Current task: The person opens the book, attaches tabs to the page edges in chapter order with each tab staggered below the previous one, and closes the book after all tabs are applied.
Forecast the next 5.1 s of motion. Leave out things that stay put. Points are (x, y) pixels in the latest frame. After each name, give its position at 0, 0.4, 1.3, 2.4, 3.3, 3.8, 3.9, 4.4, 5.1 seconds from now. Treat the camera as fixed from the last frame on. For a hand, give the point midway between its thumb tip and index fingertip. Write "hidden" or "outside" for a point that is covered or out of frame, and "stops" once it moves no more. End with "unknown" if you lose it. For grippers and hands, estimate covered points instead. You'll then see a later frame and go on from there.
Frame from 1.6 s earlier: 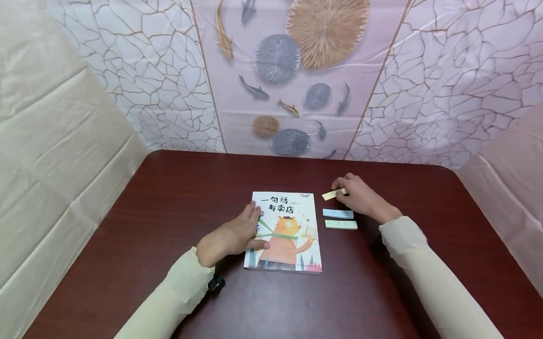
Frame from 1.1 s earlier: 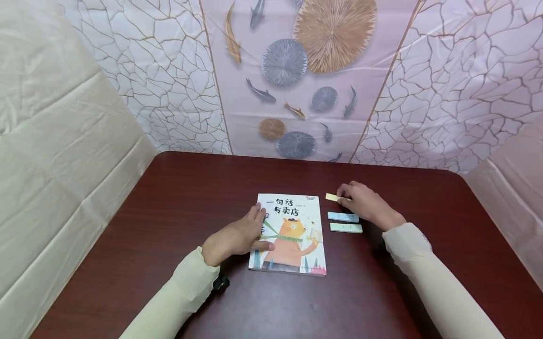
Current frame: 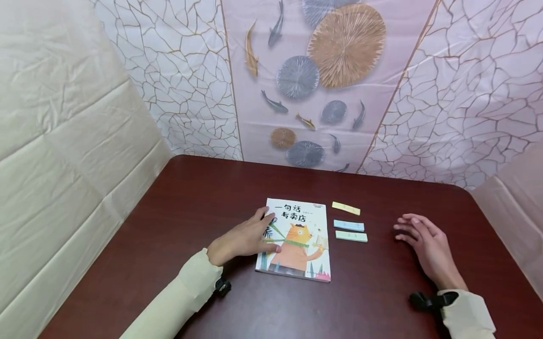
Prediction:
left hand: (284, 229) (283, 230) (286, 240) (291, 235) (307, 252) (309, 249) (310, 245) (309, 237) (305, 216)
right hand: (409, 217) (412, 237) (383, 268) (327, 222) (317, 216) (317, 213) (317, 212) (317, 211) (326, 201)

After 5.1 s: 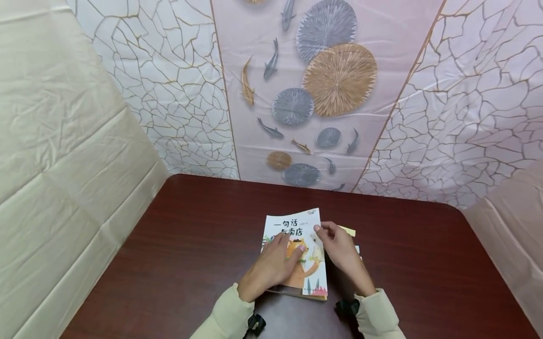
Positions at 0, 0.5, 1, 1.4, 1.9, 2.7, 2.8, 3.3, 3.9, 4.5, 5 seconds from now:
illustrated children's book: (293, 254) (292, 257) (288, 256) (272, 250) (266, 250) stops
left hand: (301, 238) (298, 229) (268, 227) (243, 225) (229, 234) (282, 251) stops
right hand: (321, 223) (300, 225) (305, 229) (311, 237) (315, 243) (315, 242) (315, 242) (314, 243) (313, 243) (315, 236) (312, 228)

